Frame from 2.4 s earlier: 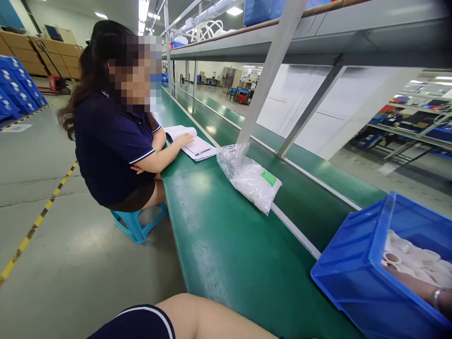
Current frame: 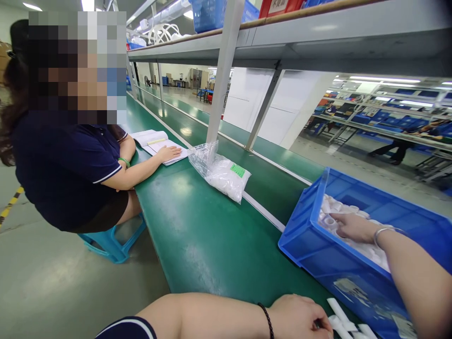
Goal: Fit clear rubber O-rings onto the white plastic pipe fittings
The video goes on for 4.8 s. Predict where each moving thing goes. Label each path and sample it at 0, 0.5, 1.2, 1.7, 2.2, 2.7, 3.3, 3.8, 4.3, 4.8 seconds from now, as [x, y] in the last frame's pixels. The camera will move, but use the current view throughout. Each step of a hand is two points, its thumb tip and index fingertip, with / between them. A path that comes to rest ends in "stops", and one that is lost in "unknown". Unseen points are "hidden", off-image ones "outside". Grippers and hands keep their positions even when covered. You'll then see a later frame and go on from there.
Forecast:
handful of white pipe fittings: [328, 221] [384, 216] [313, 281] [315, 297] [332, 319] [332, 309] stops
left hand: outside/[328, 336] outside/[313, 278] [310, 335]/[309, 270] [313, 332]/[309, 271] outside/[311, 276] [306, 318]/[307, 275] outside/[341, 338] outside outside outside
right hand: [336, 220]/[330, 219] [379, 232]/[396, 235] [315, 295]/[317, 274] [327, 312]/[327, 294] outside outside outside outside outside outside

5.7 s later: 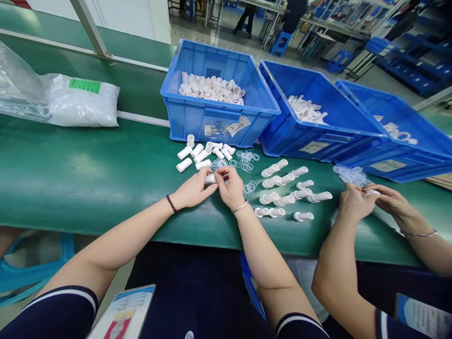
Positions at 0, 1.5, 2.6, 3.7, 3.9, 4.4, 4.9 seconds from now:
white plastic pipe fitting: [211, 178] [205, 177] [206, 167] hidden hidden hidden hidden
white plastic pipe fitting: [184, 165] [184, 165] [184, 165] [184, 165] [187, 162] [190, 153] [205, 171]
clear rubber O-ring: [216, 176] [209, 174] [203, 161] hidden hidden hidden hidden
clear rubber O-ring: hidden hidden hidden hidden hidden [225, 166] [213, 168]
left hand: [215, 184]/[213, 175] [210, 174]/[207, 176] [202, 159]/[203, 163] [187, 159]/[187, 158] [187, 166]/[187, 162] [194, 161]/[193, 148] [211, 176]/[209, 167]
right hand: [217, 175]/[217, 174] [212, 177]/[213, 177] [206, 181]/[206, 178] [301, 170]/[301, 169] [239, 167]/[237, 167] [225, 168]/[223, 169] [217, 168]/[215, 169]

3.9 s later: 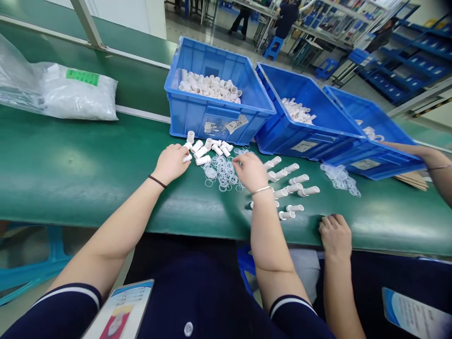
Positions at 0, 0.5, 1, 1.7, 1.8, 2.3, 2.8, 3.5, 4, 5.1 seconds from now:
white plastic pipe fitting: [187, 157] [192, 148] [207, 165] [207, 174] [207, 171] [207, 167] [206, 166] [206, 165] [206, 162] [305, 205]
clear rubber O-ring: hidden [224, 162] [214, 163] [212, 168] [213, 169] [211, 164] [209, 162] [209, 160] [204, 157] hidden
left hand: [189, 161]/[188, 157] [196, 156]/[195, 144] [213, 170]/[210, 162] [211, 179]/[208, 175] [212, 179]/[210, 172] [212, 163]/[208, 164] [207, 159]/[207, 164] [206, 158]/[207, 157] [203, 157]/[202, 158] [197, 153]/[198, 150]
right hand: [238, 163]/[236, 163] [225, 164]/[223, 164] [218, 163]/[216, 164] [214, 167]/[212, 168] [213, 166]/[213, 167] [213, 166]/[214, 165] [212, 165]/[212, 167] [213, 166]/[210, 164] [208, 171]/[209, 167] [306, 206]/[307, 208]

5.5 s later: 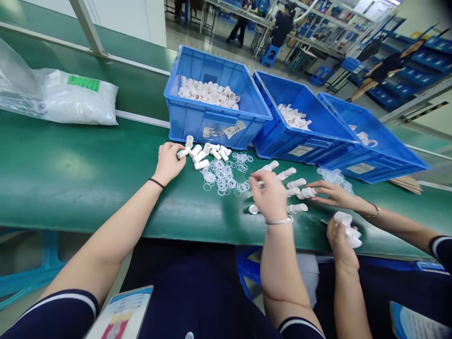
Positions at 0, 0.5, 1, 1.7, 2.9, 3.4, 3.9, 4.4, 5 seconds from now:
white plastic pipe fitting: [183, 153] [182, 149] [203, 165] [204, 176] [202, 168] [200, 169] [209, 165] [307, 221] hidden
clear rubber O-ring: hidden hidden [222, 159] [209, 171] [206, 163] [203, 162] hidden hidden hidden
left hand: [184, 157]/[184, 151] [184, 152]/[179, 144] [204, 162]/[202, 163] [210, 180]/[205, 178] [205, 160]/[202, 166] [200, 158]/[205, 162] [203, 158]/[210, 161] [202, 159]/[202, 159] [200, 169]/[200, 163]
right hand: [253, 179]/[251, 177] [209, 171]/[207, 167] [220, 162]/[217, 161] [208, 168]/[209, 167] [208, 166]/[208, 169] [207, 168]/[205, 165] [214, 172]/[211, 169] [297, 217]/[304, 222] [259, 178]/[259, 180]

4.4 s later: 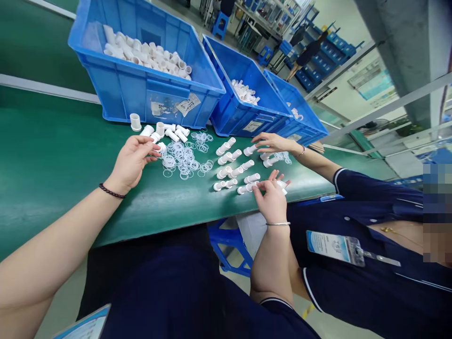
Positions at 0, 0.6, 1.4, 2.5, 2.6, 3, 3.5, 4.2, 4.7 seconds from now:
white plastic pipe fitting: [160, 148] [155, 148] [151, 143] [155, 154] [154, 151] [152, 154] [154, 147] [221, 153] [239, 176]
clear rubber O-ring: hidden hidden [166, 149] [163, 151] [161, 148] [157, 147] [159, 146] hidden hidden
left hand: [152, 143]/[152, 142] [155, 155]/[153, 148] [151, 144]/[147, 141] [163, 158]/[160, 150] [159, 151]/[157, 148] [154, 144]/[155, 150] [157, 146]/[158, 143] [156, 147]/[149, 140] [148, 148]/[151, 139]
right hand: [252, 185]/[258, 188] [217, 156]/[218, 157] [167, 149]/[164, 150] [162, 149]/[158, 150] [162, 147]/[160, 148] [159, 150]/[163, 149] [161, 150]/[165, 145] [227, 163]/[229, 153] [235, 178]/[237, 174]

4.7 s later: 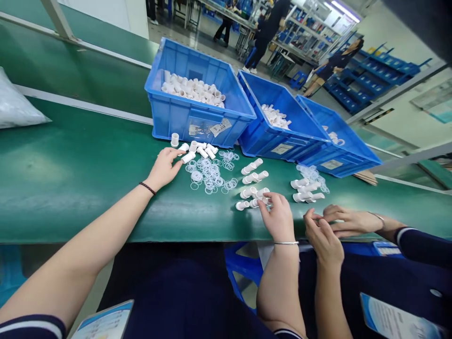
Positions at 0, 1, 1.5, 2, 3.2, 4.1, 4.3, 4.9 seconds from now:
white plastic pipe fitting: [189, 157] [180, 159] [186, 166] [190, 169] [187, 171] [185, 167] [186, 167] [250, 184]
clear rubber O-ring: hidden [201, 163] [202, 160] [196, 165] [192, 166] [189, 162] [189, 160] hidden
left hand: [183, 162]/[186, 154] [184, 162]/[185, 151] [194, 168]/[189, 162] [196, 171]/[191, 167] [194, 165]/[191, 167] [186, 156]/[192, 166] [186, 155]/[191, 158] [186, 154]/[189, 155]
right hand: [260, 200]/[263, 196] [202, 163]/[200, 164] [206, 160]/[202, 160] [199, 165]/[197, 165] [193, 167]/[194, 167] [194, 167]/[193, 166] [193, 169]/[193, 162] [254, 191]/[258, 182]

